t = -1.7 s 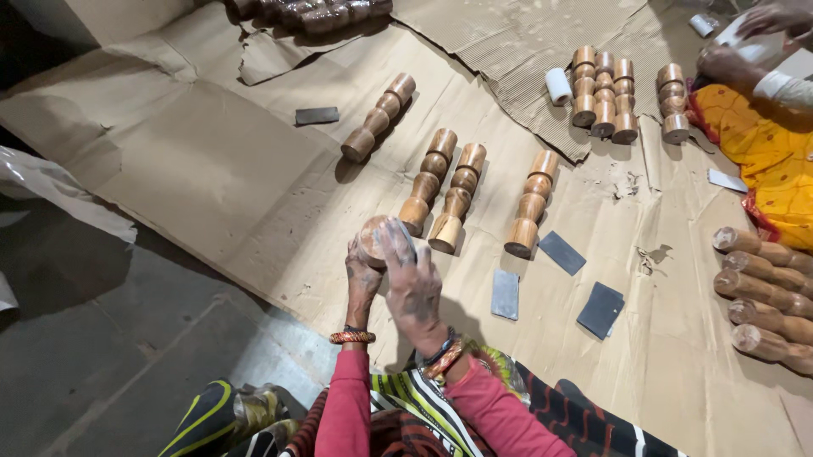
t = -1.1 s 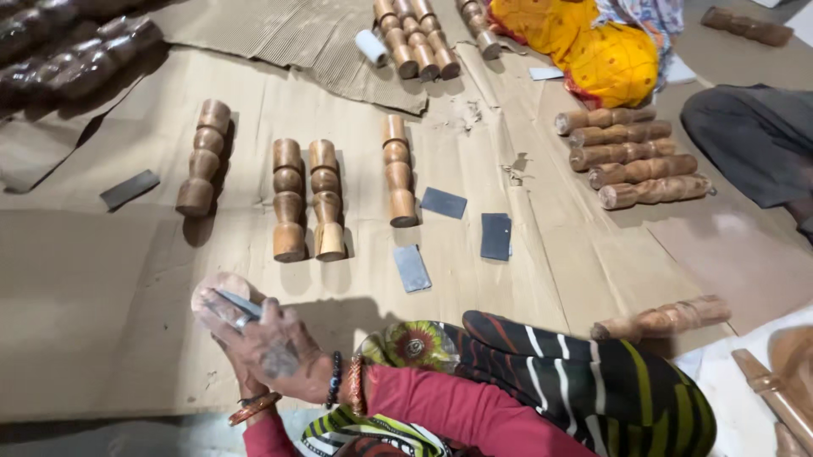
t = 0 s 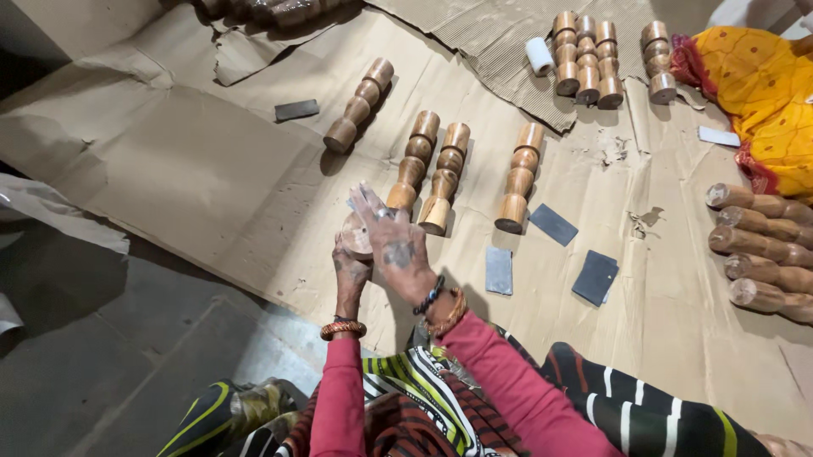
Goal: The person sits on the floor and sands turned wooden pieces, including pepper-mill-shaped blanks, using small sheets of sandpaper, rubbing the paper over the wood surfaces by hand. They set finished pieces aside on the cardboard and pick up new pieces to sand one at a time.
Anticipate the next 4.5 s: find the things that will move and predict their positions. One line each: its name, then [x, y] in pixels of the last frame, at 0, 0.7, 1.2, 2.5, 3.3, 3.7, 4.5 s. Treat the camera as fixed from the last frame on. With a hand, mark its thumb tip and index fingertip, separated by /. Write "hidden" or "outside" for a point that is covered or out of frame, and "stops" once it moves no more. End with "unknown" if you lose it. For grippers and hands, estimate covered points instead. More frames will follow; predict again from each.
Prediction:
turned wooden piece with a metal stud: [357, 239] [344, 233] [359, 229] [343, 244] [359, 250] [348, 262] [320, 266]
small grey sandpaper sheet: [362, 207] [354, 252] [357, 252] [346, 266] [365, 218] [365, 242] [301, 250]
left hand: [383, 241]/[360, 219] [373, 236]/[359, 224] [380, 237]/[367, 220] [368, 246]/[354, 237] [384, 248]/[364, 227] [371, 254]/[357, 234] [298, 256]/[274, 249]
right hand: [374, 240]/[361, 195] [375, 270]/[343, 231] [379, 267]/[339, 240] [366, 286]/[333, 243] [384, 239]/[358, 195] [380, 249]/[358, 213] [301, 277]/[287, 243]

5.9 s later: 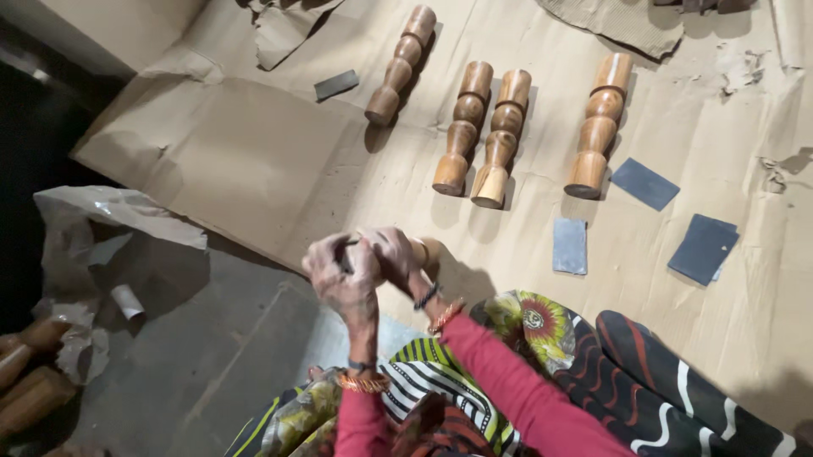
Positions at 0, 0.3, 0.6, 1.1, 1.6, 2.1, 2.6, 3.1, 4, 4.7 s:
turned wooden piece with a metal stud: [379, 258] [403, 261] [388, 264] [401, 266] [381, 269] [373, 274] [394, 272] [394, 274] [392, 263] [387, 276]
small grey sandpaper sheet: [365, 237] [377, 237] [368, 241] [352, 249] [368, 253] [381, 256] hidden hidden hidden hidden
left hand: [363, 245]/[349, 244] [352, 240]/[347, 235] [362, 247]/[360, 236] [330, 250]/[332, 245] [337, 245]/[338, 247] [331, 260]/[330, 259] [385, 272]/[378, 258] [372, 269]/[372, 264] [366, 247]/[363, 236] [384, 268]/[385, 254]
right hand: [363, 245]/[356, 230] [376, 253]/[377, 230] [385, 281]/[365, 257] [360, 268]/[363, 234] [374, 251]/[369, 251] [378, 271]/[373, 255] [383, 269]/[388, 280] [384, 294]/[382, 248] [388, 295]/[387, 252] [411, 311]/[402, 290]

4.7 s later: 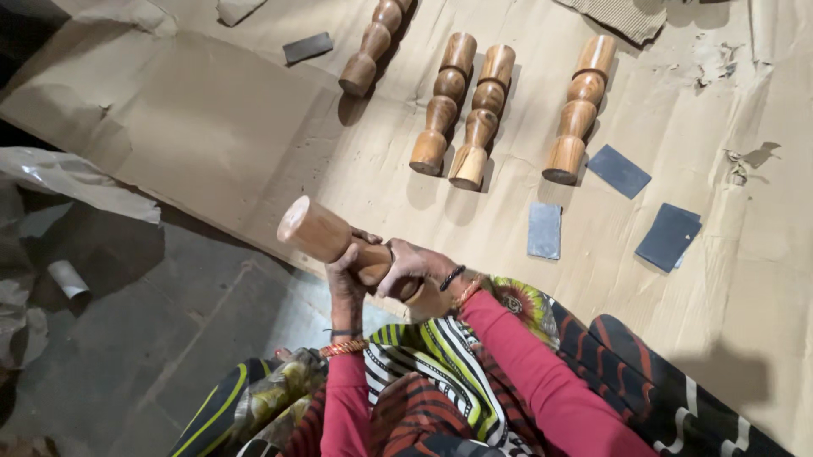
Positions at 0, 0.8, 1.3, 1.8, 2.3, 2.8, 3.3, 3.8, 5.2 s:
turned wooden piece with a metal stud: [360, 256] [341, 252] [332, 251] [339, 256] [337, 256] [375, 256] [362, 264] [344, 264] [341, 261]
small grey sandpaper sheet: hidden hidden [409, 237] [408, 249] [399, 245] [399, 225] [393, 228] [397, 238] [394, 238]
left hand: [356, 249]/[358, 234] [339, 238]/[337, 235] [322, 243]/[315, 221] [353, 253]/[333, 237] [350, 251]/[330, 236] [390, 253]/[376, 230] [373, 260]/[360, 233] [366, 259]/[345, 238] [359, 258]/[347, 238]
right hand: [383, 292]/[375, 271] [379, 295]/[387, 252] [409, 240]/[420, 232] [394, 251]/[397, 238] [397, 248]/[405, 241] [391, 231]/[398, 210] [384, 234]/[386, 219] [392, 239]/[397, 233] [381, 238]/[389, 225]

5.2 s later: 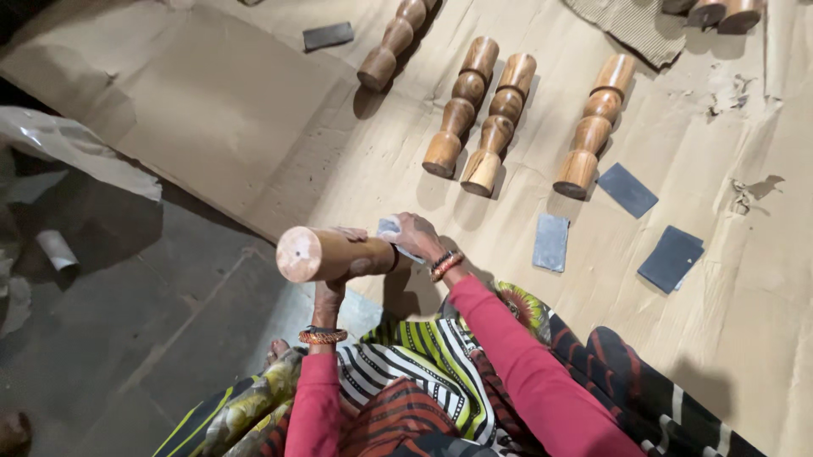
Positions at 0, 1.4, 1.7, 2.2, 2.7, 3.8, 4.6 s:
turned wooden piece with a metal stud: [344, 255] [325, 246] [314, 242] [335, 219] [344, 227] [352, 219] [379, 214]
small grey sandpaper sheet: [395, 236] hidden hidden [382, 247] hidden [408, 203] [363, 164]
left hand: [362, 254]/[351, 233] [340, 241]/[337, 234] [315, 243]/[333, 224] [354, 228]/[351, 214] [330, 214]/[359, 201] [390, 226]/[326, 197] [406, 231]/[372, 189]
right hand: [383, 235]/[391, 223] [377, 295]/[377, 252] [396, 296]/[363, 273] [378, 295]/[374, 231] [373, 273]/[392, 208] [403, 193]/[386, 172] [354, 170]/[358, 145]

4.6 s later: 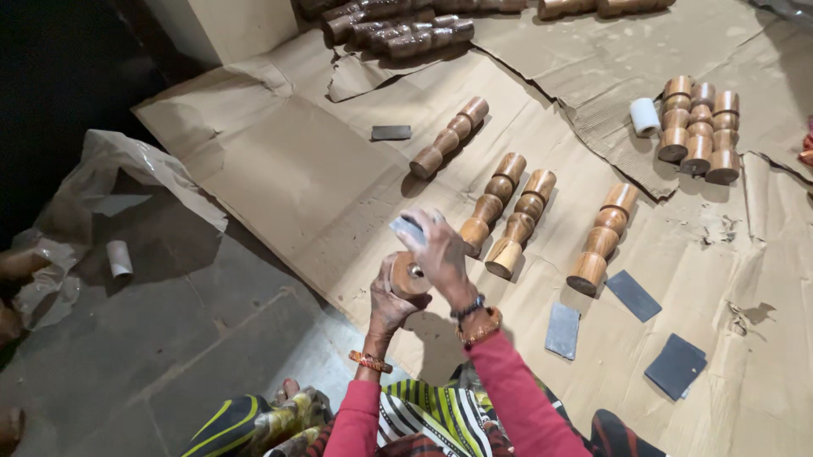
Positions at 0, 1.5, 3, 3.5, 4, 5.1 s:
turned wooden piece with a metal stud: [408, 278] [430, 285] [443, 280] [441, 277] [438, 268] [449, 265]
small grey sandpaper sheet: [408, 230] [447, 266] [456, 260] [471, 266] [468, 270] [472, 255]
left hand: [430, 297]/[406, 255] [459, 289]/[420, 256] [453, 313]/[450, 266] [457, 311]/[451, 261] [464, 281]/[442, 251] [473, 272]/[452, 244]
right hand: [399, 233]/[407, 213] [439, 263]/[449, 243] [449, 251]/[450, 237] [461, 265]/[476, 248] [458, 268]/[480, 260] [479, 290]/[472, 240]

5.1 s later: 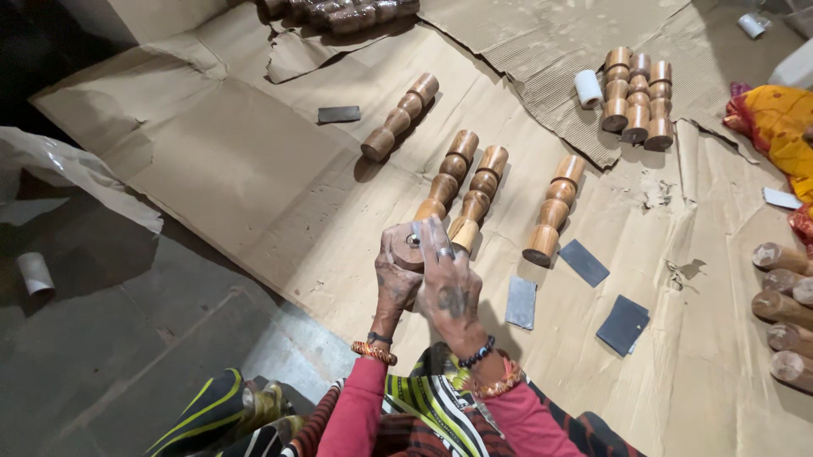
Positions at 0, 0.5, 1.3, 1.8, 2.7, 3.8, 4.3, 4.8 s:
turned wooden piece with a metal stud: [408, 249] [413, 247] [398, 255] [403, 259] [416, 246] [407, 250] [405, 256] [383, 278]
small grey sandpaper sheet: [429, 237] [440, 254] [449, 223] [434, 241] [397, 263] [430, 230] [444, 288] [444, 288]
left hand: [432, 255]/[409, 228] [438, 253]/[401, 233] [412, 268]/[396, 223] [410, 275]/[406, 231] [424, 251]/[403, 233] [434, 263]/[400, 230] [432, 276]/[396, 244] [402, 288]/[383, 258]
right hand: [439, 272]/[429, 222] [440, 294]/[430, 239] [462, 242]/[444, 209] [455, 262]/[419, 234] [421, 280]/[401, 247] [444, 253]/[415, 214] [450, 276]/[443, 241] [384, 284]/[377, 244]

